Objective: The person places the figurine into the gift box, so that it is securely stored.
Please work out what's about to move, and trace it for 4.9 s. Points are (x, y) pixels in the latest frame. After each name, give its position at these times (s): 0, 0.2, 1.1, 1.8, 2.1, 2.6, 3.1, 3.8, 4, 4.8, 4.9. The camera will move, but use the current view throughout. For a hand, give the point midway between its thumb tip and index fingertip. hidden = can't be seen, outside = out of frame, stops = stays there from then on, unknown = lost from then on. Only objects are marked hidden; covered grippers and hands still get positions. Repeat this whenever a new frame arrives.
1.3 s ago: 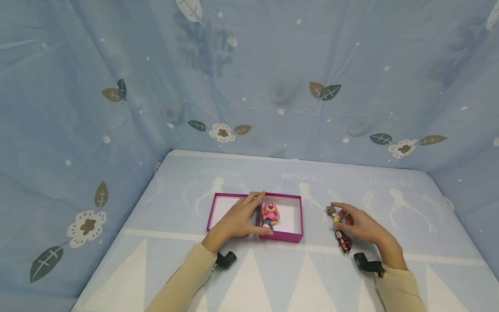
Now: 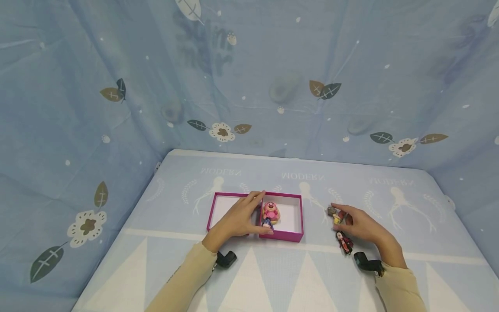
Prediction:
small figurine with gray-brown hair and yellow-green outfit: (334, 215) (335, 216) (336, 215) (336, 213) (338, 211) (338, 208) (336, 207) (329, 207) (327, 206) (309, 208) (308, 209)
right hand: (330, 217) (331, 218) (330, 218) (331, 216) (333, 213) (333, 211) (331, 210) (323, 210) (321, 210) (305, 211) (303, 212)

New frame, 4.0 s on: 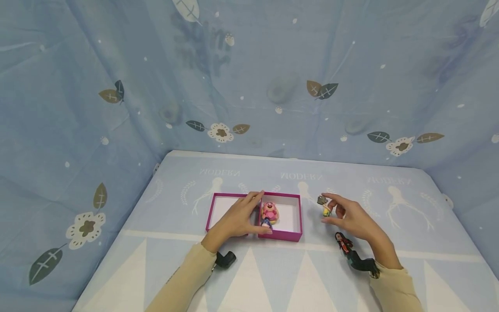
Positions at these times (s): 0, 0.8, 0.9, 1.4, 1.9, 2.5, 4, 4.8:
small figurine with gray-brown hair and yellow-green outfit: (325, 205) (307, 208) (306, 208) (302, 211) (298, 212) (291, 209) (285, 214) (284, 213)
right hand: (319, 209) (303, 211) (301, 211) (298, 212) (293, 214) (286, 213) (280, 216) (278, 215)

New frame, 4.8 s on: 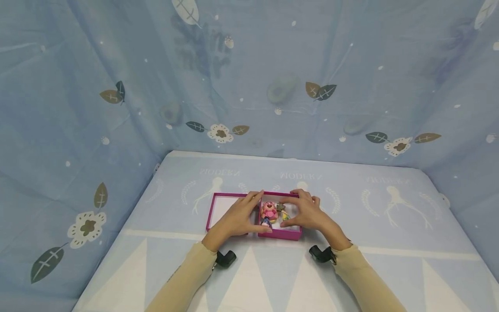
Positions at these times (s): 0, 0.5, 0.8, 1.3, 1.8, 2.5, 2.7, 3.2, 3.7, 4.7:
right hand: (278, 214) (279, 215) (279, 215) (279, 217) (280, 217) (280, 216) (279, 214) (289, 213) (314, 214) (331, 228)

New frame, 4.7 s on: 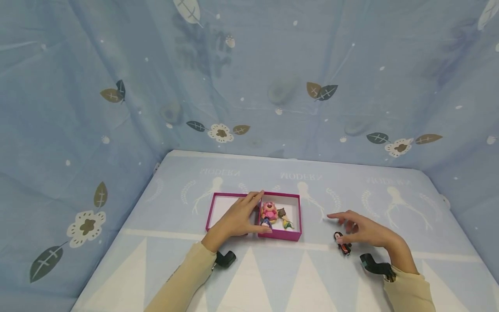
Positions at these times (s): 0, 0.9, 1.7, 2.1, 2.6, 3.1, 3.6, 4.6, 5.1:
black-haired figurine in red and black robe: (342, 244) (342, 244) (336, 232) (335, 234) (334, 234) (334, 234) (334, 234) (335, 234) (337, 237)
right hand: (332, 229) (338, 240) (330, 227) (338, 237) (332, 236) (331, 235) (330, 235) (333, 235) (334, 239)

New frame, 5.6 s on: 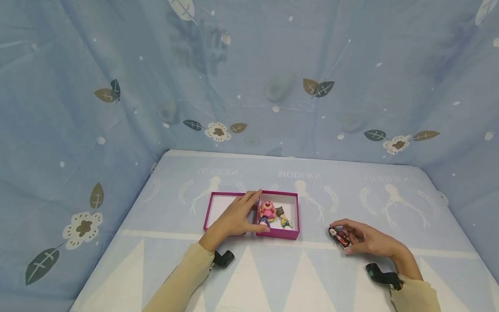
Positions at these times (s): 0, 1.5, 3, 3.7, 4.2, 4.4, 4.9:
black-haired figurine in red and black robe: (339, 238) (313, 213) (283, 214) (283, 215) stops
right hand: (337, 238) (311, 216) (280, 215) (280, 217) (283, 218) stops

